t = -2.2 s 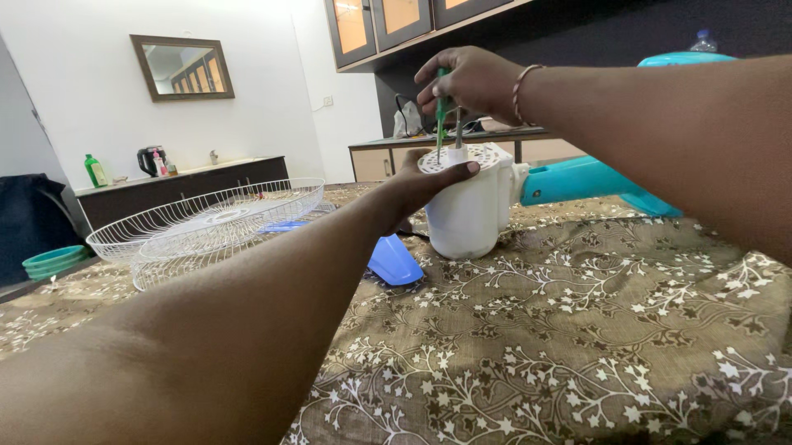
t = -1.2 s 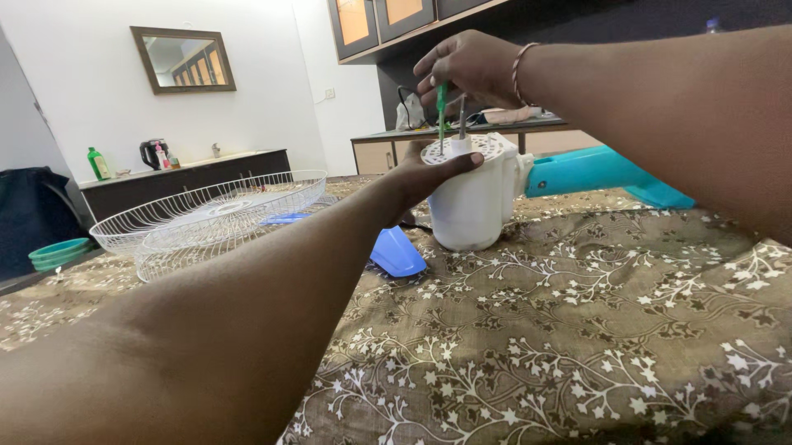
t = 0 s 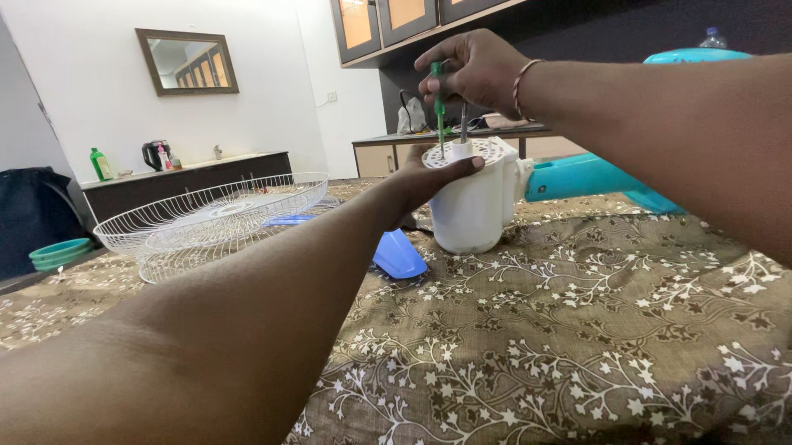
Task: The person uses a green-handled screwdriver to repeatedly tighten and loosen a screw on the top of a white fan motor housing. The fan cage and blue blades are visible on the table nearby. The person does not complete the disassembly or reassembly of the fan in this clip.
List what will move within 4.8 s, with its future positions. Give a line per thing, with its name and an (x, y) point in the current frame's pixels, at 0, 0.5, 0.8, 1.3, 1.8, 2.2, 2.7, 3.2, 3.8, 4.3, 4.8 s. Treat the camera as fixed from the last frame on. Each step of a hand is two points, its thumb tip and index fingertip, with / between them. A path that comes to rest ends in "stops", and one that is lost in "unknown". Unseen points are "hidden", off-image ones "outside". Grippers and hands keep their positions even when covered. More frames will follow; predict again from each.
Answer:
left hand: (480, 164)/(426, 148) (480, 164)/(429, 151) (478, 165)/(426, 150) (436, 93)/(435, 99) (461, 80)/(457, 84) (441, 77)/(440, 85) (434, 77)/(436, 87) (441, 75)/(444, 86) (452, 87)/(444, 88) (449, 92)/(436, 89) (480, 145)/(431, 146)
right hand: (430, 84)/(421, 66) (427, 93)/(424, 75) (442, 91)/(436, 64) (442, 86)/(446, 63) (441, 107)/(454, 89) (454, 128)/(450, 113) (457, 124)/(452, 110) (454, 122)/(448, 114) (456, 127)/(453, 101) (439, 78)/(439, 58) (432, 78)/(436, 66)

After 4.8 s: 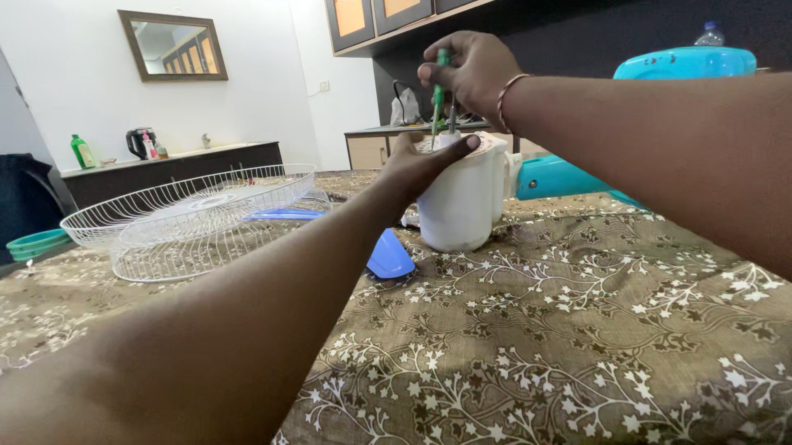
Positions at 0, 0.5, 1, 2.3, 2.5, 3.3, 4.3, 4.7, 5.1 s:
left hand: (472, 141)/(422, 142) (480, 152)/(427, 151) stops
right hand: (423, 70)/(427, 58) (428, 81)/(429, 59) (427, 81)/(420, 58) (423, 90)/(423, 66) (427, 86)/(420, 58) (432, 79)/(429, 58) (439, 74)/(437, 52) stops

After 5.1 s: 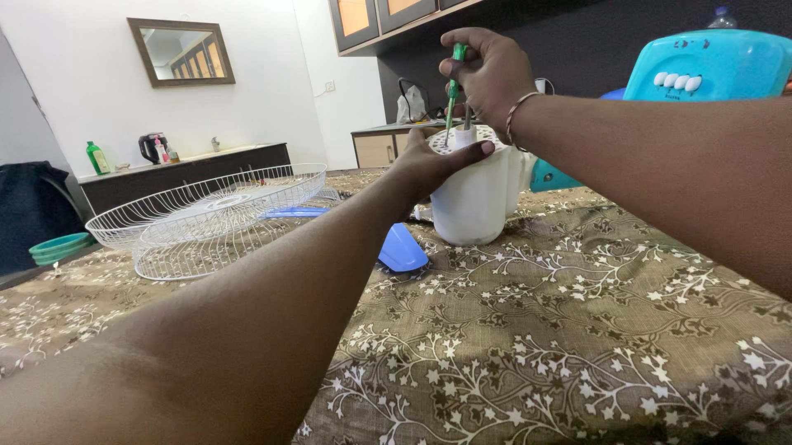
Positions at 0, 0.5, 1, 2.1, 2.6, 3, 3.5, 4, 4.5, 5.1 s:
green-handled screwdriver: (453, 91) (448, 96) (449, 96) (450, 99) (446, 98) (431, 97) stops
right hand: (444, 67)/(442, 45) (437, 74)/(433, 53) (436, 76)/(438, 55) (437, 79)/(441, 54) (436, 83)/(438, 54) (426, 82)/(415, 48) (422, 86)/(421, 56) (412, 88)/(417, 72) (415, 76)/(399, 63) (417, 81)/(398, 56)

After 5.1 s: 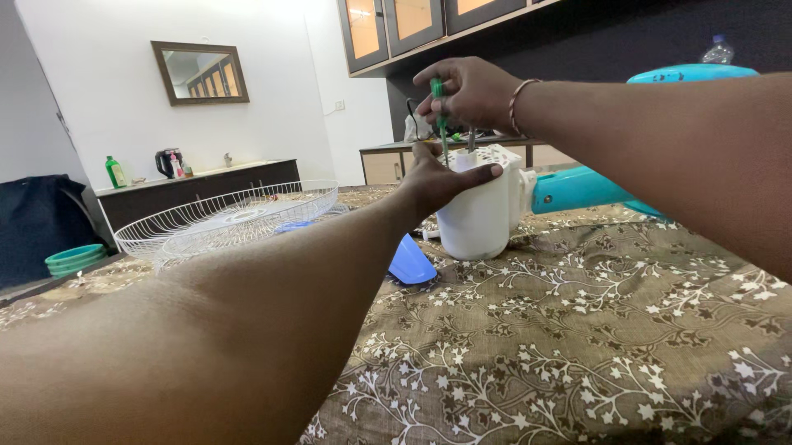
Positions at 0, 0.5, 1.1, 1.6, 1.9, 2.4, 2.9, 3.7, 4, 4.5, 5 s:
left hand: (496, 170)/(435, 149) (496, 169)/(437, 147) (496, 166)/(434, 146) (495, 168)/(425, 143) (494, 170)/(403, 122) (498, 167)/(462, 147) (497, 168)/(452, 147) (497, 168)/(453, 146) (498, 166)/(448, 144) (499, 168)/(457, 147) (501, 172)/(457, 146)
right hand: (426, 104)/(409, 81) (436, 105)/(419, 78) (432, 109)/(427, 87) (423, 112)/(426, 84) (434, 107)/(435, 61) (440, 101)/(438, 74) (447, 103)/(439, 74) (444, 92)/(441, 66) (438, 90)/(446, 88) (452, 90)/(442, 79) (437, 108)/(435, 80)

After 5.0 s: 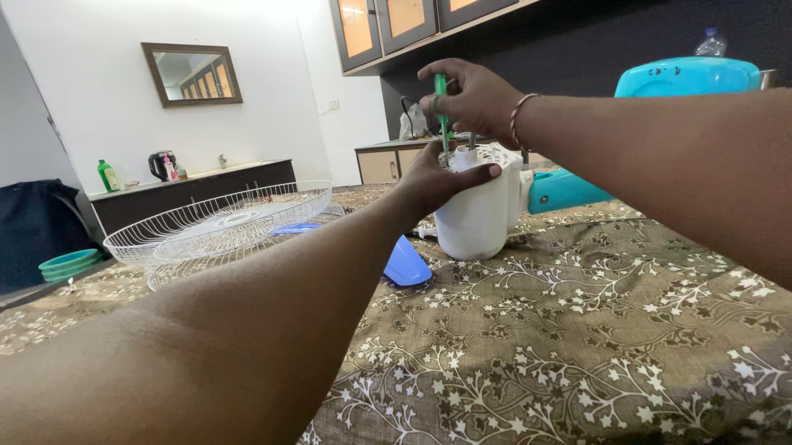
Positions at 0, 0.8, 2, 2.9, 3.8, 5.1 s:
green-handled screwdriver: (443, 117) (490, 122) (477, 115) (438, 113) (417, 134) (407, 155)
left hand: (496, 171)/(452, 146) (444, 158)/(452, 152) (442, 160)/(444, 153) (429, 161)/(431, 156) (441, 154)/(429, 161) (424, 157)/(428, 160)
right hand: (431, 108)/(427, 79) (505, 99)/(512, 90) (486, 88)/(497, 71) (422, 100)/(435, 72) (406, 127)/(384, 97) (459, 159)/(448, 161)

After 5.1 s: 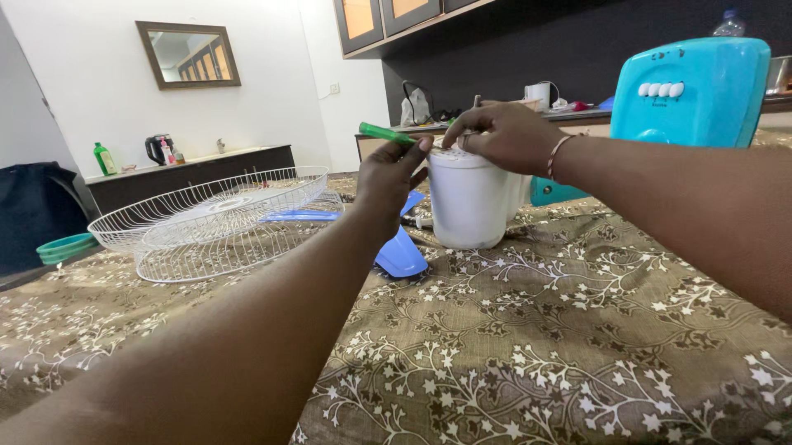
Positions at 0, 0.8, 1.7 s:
right hand: (460, 144)/(449, 147) (452, 146)/(448, 144) (443, 146)/(446, 141)

